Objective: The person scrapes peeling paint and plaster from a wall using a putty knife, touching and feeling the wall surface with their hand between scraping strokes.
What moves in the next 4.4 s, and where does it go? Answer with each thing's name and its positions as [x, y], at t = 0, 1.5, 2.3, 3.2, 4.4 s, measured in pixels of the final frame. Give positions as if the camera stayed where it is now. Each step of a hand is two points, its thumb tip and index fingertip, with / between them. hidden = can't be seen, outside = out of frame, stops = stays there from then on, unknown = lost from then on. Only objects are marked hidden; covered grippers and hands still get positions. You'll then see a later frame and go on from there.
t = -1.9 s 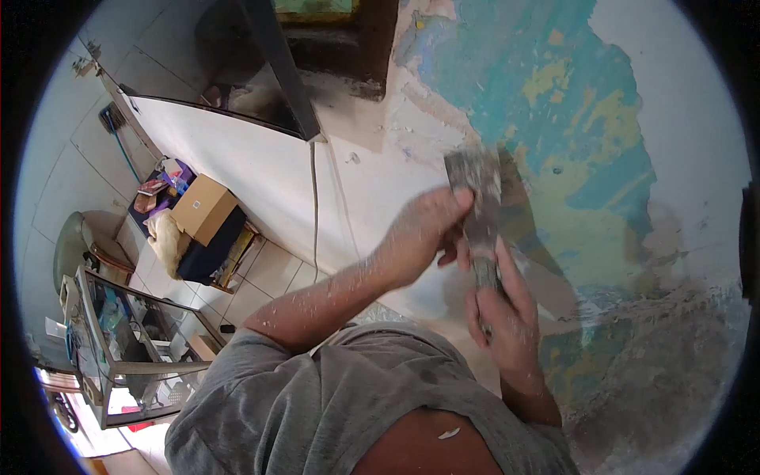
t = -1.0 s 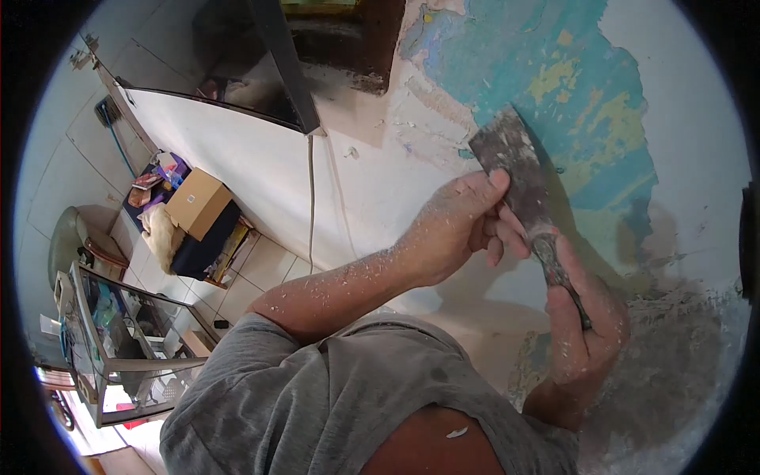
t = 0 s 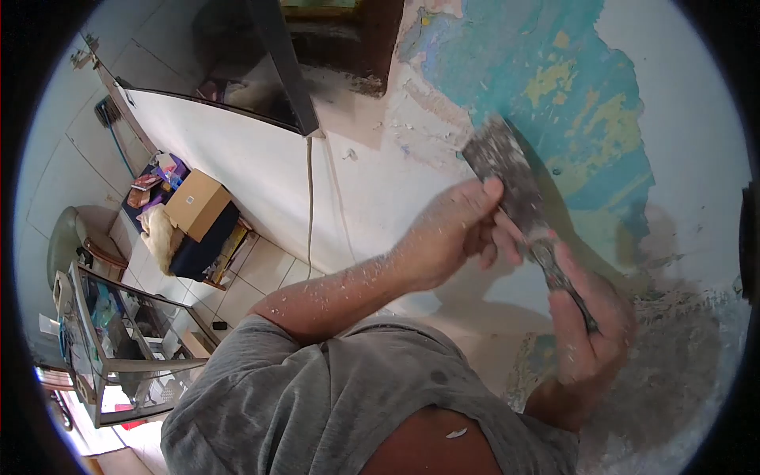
metal putty knife: [524, 211] [492, 168] [507, 191] [460, 191] [440, 210]
left hand: [488, 179]/[514, 210] [449, 133]/[474, 176] [460, 146]/[490, 183] [424, 144]/[454, 157] [419, 168]/[442, 191]
right hand: [561, 292]/[568, 242] [537, 253]/[535, 200] [551, 275]/[553, 219] [471, 271]/[474, 218] [430, 260]/[432, 221]

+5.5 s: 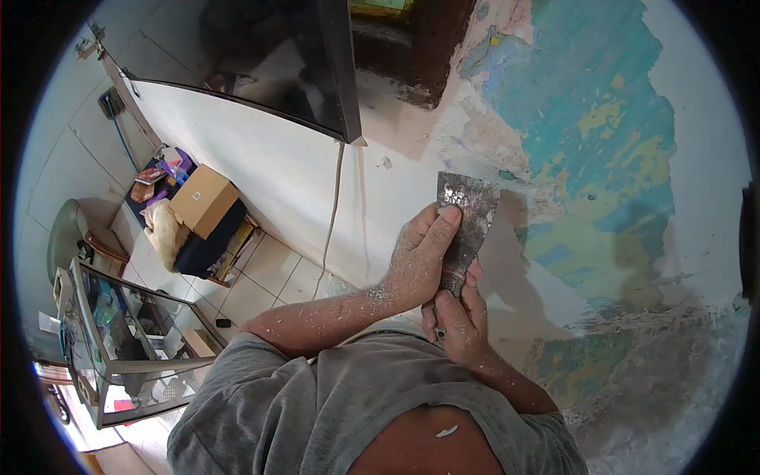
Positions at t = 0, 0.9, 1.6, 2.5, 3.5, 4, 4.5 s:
metal putty knife: [461, 243] [571, 270] [586, 287] [592, 295] [549, 287] [542, 285] [540, 281]
left hand: [448, 202]/[466, 225] [595, 69]/outside [622, 222]/[664, 174] [508, 261]/[542, 236] [538, 270]/[542, 290] [529, 269]/[539, 287] [529, 267]/[536, 284]
right hand: [439, 290]/[437, 254] [530, 302]/[536, 269] [554, 312]/[554, 284] [568, 320]/[563, 286] [561, 328]/[562, 302] [555, 320]/[555, 295] [549, 317]/[549, 293]

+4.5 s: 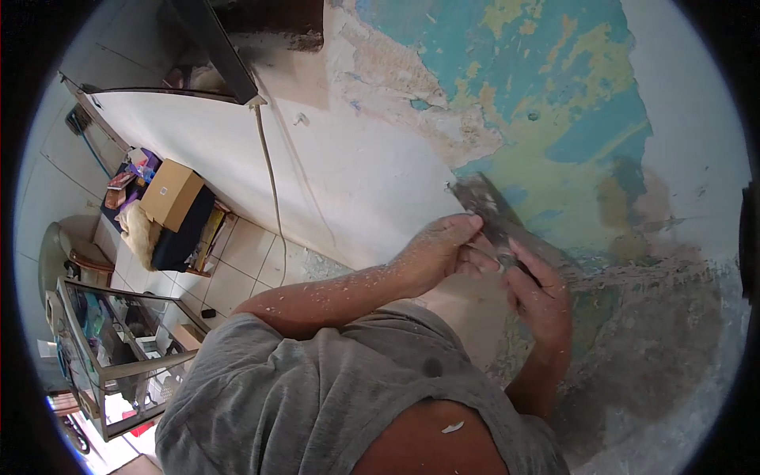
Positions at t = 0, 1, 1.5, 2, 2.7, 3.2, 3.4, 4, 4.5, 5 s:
metal putty knife: [494, 230] [502, 231] [511, 231] [513, 235] [518, 221] [515, 202] [504, 195] [518, 210] [501, 237] [505, 246]
left hand: [476, 214]/[489, 235] [484, 222]/[499, 245] [492, 217]/[505, 241] [490, 220]/[505, 241] [496, 205]/[521, 235] [491, 195]/[521, 223] [483, 192]/[518, 217] [496, 202]/[528, 231] [486, 227]/[505, 252] [490, 234]/[499, 261]
right hand: [510, 272]/[509, 244] [528, 290]/[524, 251] [536, 283]/[535, 245] [539, 278]/[537, 242] [549, 265]/[547, 220] [554, 245]/[544, 214] [545, 230]/[541, 198] [553, 252]/[549, 215] [528, 281]/[527, 253] [528, 283]/[527, 256]

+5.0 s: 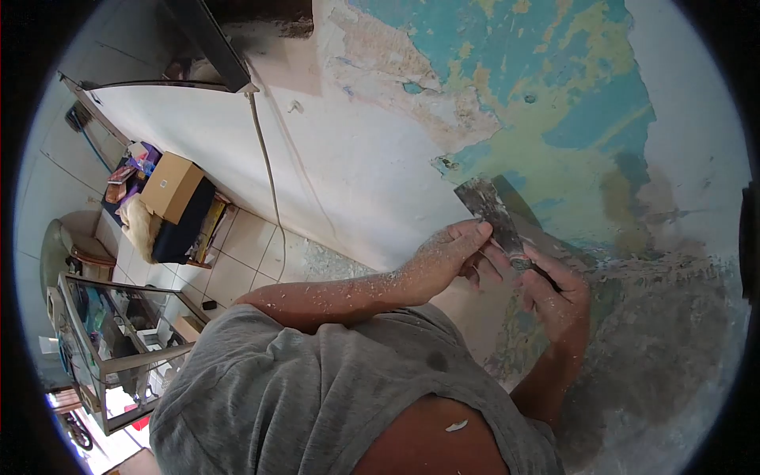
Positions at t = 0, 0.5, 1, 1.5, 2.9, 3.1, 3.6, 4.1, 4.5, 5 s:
metal putty knife: [503, 235] [456, 207] [470, 230] [466, 223] [480, 217] [457, 195] [488, 224] [440, 190] [474, 225] [451, 206]
left hand: [487, 222]/[497, 250] [442, 199]/[458, 228] [452, 216]/[461, 243] [449, 212]/[461, 238] [463, 199]/[476, 222] [436, 183]/[453, 202] [465, 199]/[483, 224] [424, 176]/[445, 193] [458, 200]/[479, 220] [429, 183]/[462, 205]
right hand: [526, 274]/[526, 246] [484, 250]/[485, 224] [482, 283]/[484, 243] [476, 285]/[485, 237] [497, 277]/[503, 233] [477, 252]/[484, 208] [503, 284]/[509, 239] [466, 247]/[469, 199] [498, 290]/[498, 247] [473, 270]/[474, 227]

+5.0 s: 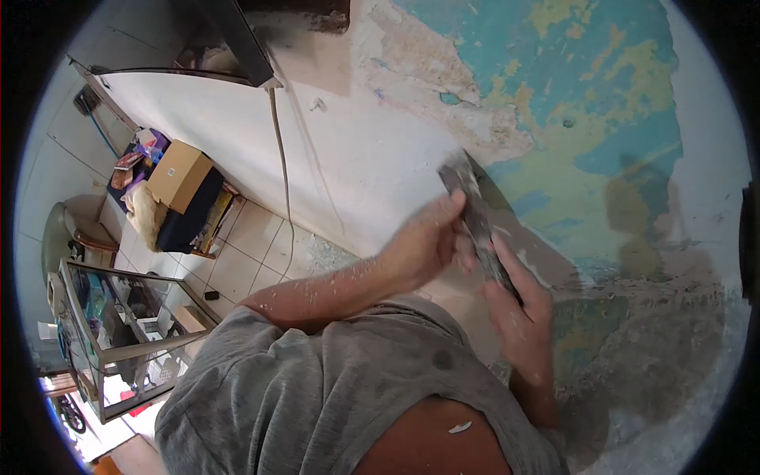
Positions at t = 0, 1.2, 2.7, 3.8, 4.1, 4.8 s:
metal putty knife: [475, 220] [476, 224] [466, 217] [465, 223] [447, 203] [378, 168]
left hand: [454, 195]/[485, 219] [453, 192]/[481, 213] [439, 176]/[468, 198] [439, 183]/[466, 205] [422, 172]/[450, 190] [352, 141]/[382, 154]
right hand: [492, 285]/[495, 242] [497, 298]/[499, 250] [483, 270]/[478, 226] [481, 272]/[474, 225] [467, 254]/[462, 213] [399, 215]/[393, 171]

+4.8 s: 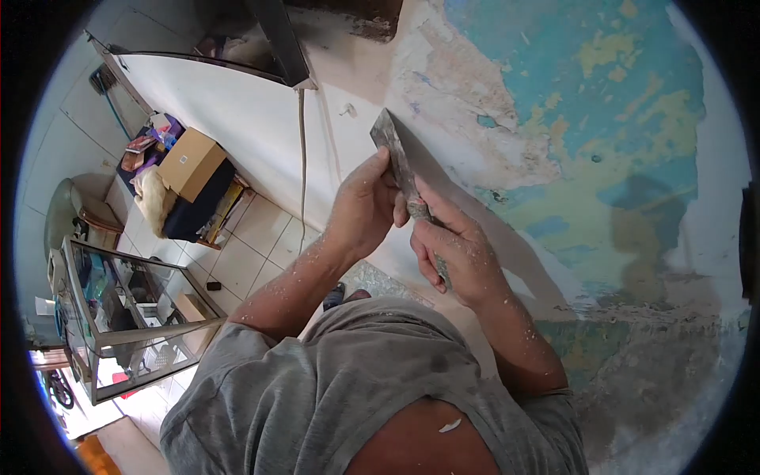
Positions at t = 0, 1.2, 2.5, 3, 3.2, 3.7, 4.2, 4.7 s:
metal putty knife: [405, 180] [502, 229] [434, 175] [470, 199] [514, 235] [474, 206] [452, 175] [488, 208]
left hand: [381, 150]/[409, 166] [479, 188]/[505, 217] [406, 133]/[442, 147] [448, 160]/[479, 176] [489, 198]/[513, 221] [449, 159]/[481, 180] [424, 134]/[458, 156] [463, 168]/[485, 197]
right hand: [424, 230]/[419, 184] [507, 282]/[508, 227] [449, 225]/[448, 178] [483, 253]/[483, 199] [516, 280]/[518, 225] [484, 255]/[493, 204] [459, 232]/[458, 175] [498, 253]/[492, 202]

